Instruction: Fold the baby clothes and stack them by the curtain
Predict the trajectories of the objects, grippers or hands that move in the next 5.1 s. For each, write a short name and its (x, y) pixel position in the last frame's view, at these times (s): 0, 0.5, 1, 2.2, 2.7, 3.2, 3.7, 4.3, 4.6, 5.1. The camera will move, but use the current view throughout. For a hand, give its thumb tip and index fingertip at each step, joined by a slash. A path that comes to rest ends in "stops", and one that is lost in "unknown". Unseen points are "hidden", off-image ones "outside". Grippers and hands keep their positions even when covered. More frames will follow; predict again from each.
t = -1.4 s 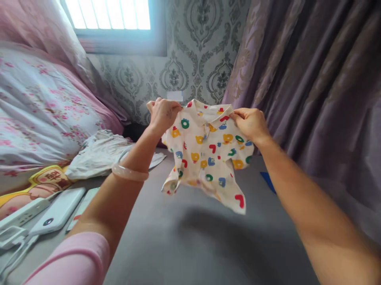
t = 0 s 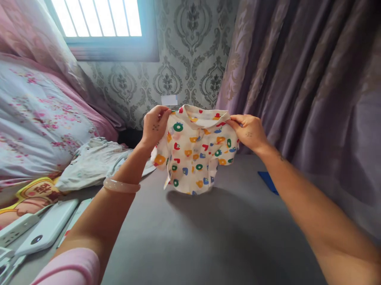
white baby shirt with colorful letter print: (195, 154) (201, 167) (207, 184) (207, 240) (207, 228) (204, 217) (204, 215) (207, 216) stops
left hand: (170, 112)/(170, 114) (177, 117)/(174, 117) (139, 126)/(144, 115) (179, 181)/(178, 184) (182, 176)/(180, 178) (183, 171)/(180, 172) (207, 174)/(210, 174) (217, 181)/(215, 175) (218, 182)/(216, 175) (219, 184)/(216, 176)
right hand: (227, 121)/(223, 121) (243, 117)/(239, 117) (285, 135)/(274, 125) (216, 182)/(215, 183) (214, 178)/(214, 179) (212, 173)/(213, 174) (216, 165)/(216, 176) (234, 181)/(237, 181) (239, 178)/(238, 178) (242, 182)/(241, 183)

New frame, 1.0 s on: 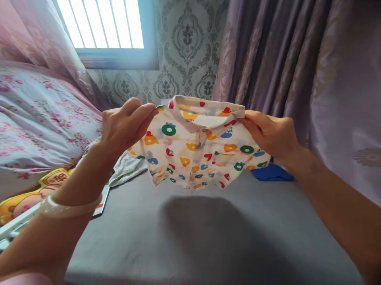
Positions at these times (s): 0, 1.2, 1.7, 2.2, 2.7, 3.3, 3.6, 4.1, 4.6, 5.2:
white baby shirt with colorful letter print: (196, 154) (201, 216) (202, 209) (199, 201) stops
left hand: (154, 116)/(155, 111) (178, 170)/(177, 174) (180, 168)/(178, 170) (181, 164)/(178, 166) (202, 165)/(205, 166) (210, 171)/(209, 168) stops
right hand: (242, 122)/(239, 117) (209, 170)/(208, 172) (208, 169)/(208, 170) (206, 165)/(207, 167) (210, 159)/(210, 168) (225, 170)/(227, 171) (229, 169)/(228, 169) (231, 172)/(231, 173) (210, 171)/(212, 168) (227, 178)/(231, 174)

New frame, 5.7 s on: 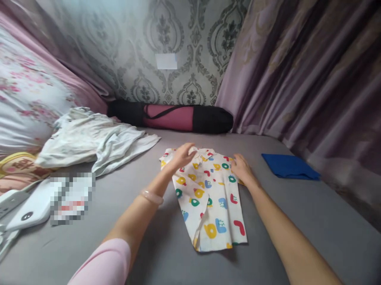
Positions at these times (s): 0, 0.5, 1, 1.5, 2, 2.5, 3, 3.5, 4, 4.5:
white baby shirt with colorful letter print: (207, 192) (207, 191) (208, 190) (208, 190) (208, 190) (204, 186) (202, 186) (197, 189) (194, 192) (199, 189)
left hand: (196, 151)/(196, 145) (163, 156)/(162, 154) (161, 155)/(160, 155) (164, 153)/(161, 153) (157, 155)/(154, 154) (162, 161)/(165, 157) (169, 180)/(176, 179) (153, 184)/(159, 185) (160, 195)/(163, 189) (205, 254)/(208, 244)
right hand: (233, 160)/(232, 155) (183, 154)/(178, 150) (176, 155)/(177, 150) (172, 156)/(177, 150) (173, 157)/(177, 150) (189, 169)/(192, 176) (188, 192)/(193, 194) (152, 217)/(146, 214) (227, 217)/(222, 218) (246, 248)/(238, 243)

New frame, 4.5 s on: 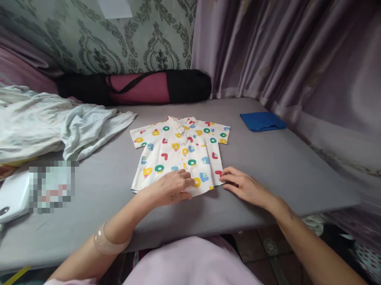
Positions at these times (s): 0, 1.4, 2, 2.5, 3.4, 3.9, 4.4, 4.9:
left hand: (192, 197)/(194, 191) (197, 134)/(203, 125) (206, 144)/(206, 134) (155, 129)/(153, 125) (137, 126)/(138, 126) (143, 131)/(141, 128) (160, 173)/(160, 153) (160, 149)/(161, 152)
right hand: (225, 186)/(219, 184) (198, 149)/(195, 138) (208, 194)/(193, 179) (169, 153)/(164, 144) (135, 182)/(133, 168) (152, 172)/(144, 164) (174, 168)/(169, 156) (179, 181)/(171, 189)

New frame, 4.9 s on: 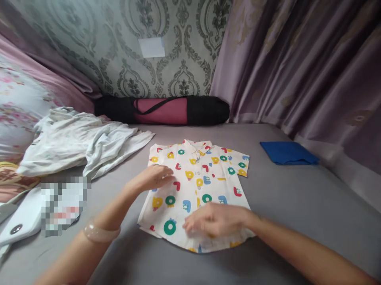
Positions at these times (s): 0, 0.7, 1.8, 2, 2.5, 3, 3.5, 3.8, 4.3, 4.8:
left hand: (174, 177)/(174, 178) (211, 142)/(208, 144) (184, 144)/(182, 144) (187, 145)/(183, 145) (175, 149)/(170, 148) (154, 151)/(148, 149) (150, 147)/(148, 148) (149, 150)/(146, 147) (156, 223)/(162, 190) (187, 247)/(192, 230)
right hand: (194, 228)/(183, 234) (214, 145)/(213, 146) (202, 147)/(206, 141) (199, 147)/(202, 139) (187, 152)/(187, 145) (187, 152)/(187, 145) (181, 151)/(182, 144) (187, 144)/(187, 141) (219, 209)/(212, 189) (215, 249)/(206, 237)

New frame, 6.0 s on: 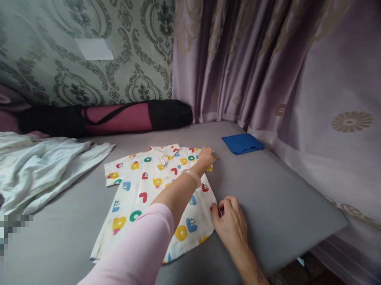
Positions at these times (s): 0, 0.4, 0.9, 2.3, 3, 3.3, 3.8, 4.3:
left hand: (219, 158)/(211, 152) (210, 155)/(211, 153) (194, 142)/(191, 144) (168, 156)/(164, 148) (164, 158)/(166, 149) (160, 159)/(163, 151) (160, 158)/(164, 152) (167, 153)/(166, 153)
right hand: (215, 204)/(219, 211) (216, 205)/(218, 211) (211, 211)/(215, 196) (194, 225)/(192, 234) (176, 157)/(181, 149) (179, 154)/(182, 148) (167, 170)/(169, 160) (180, 182)/(180, 167)

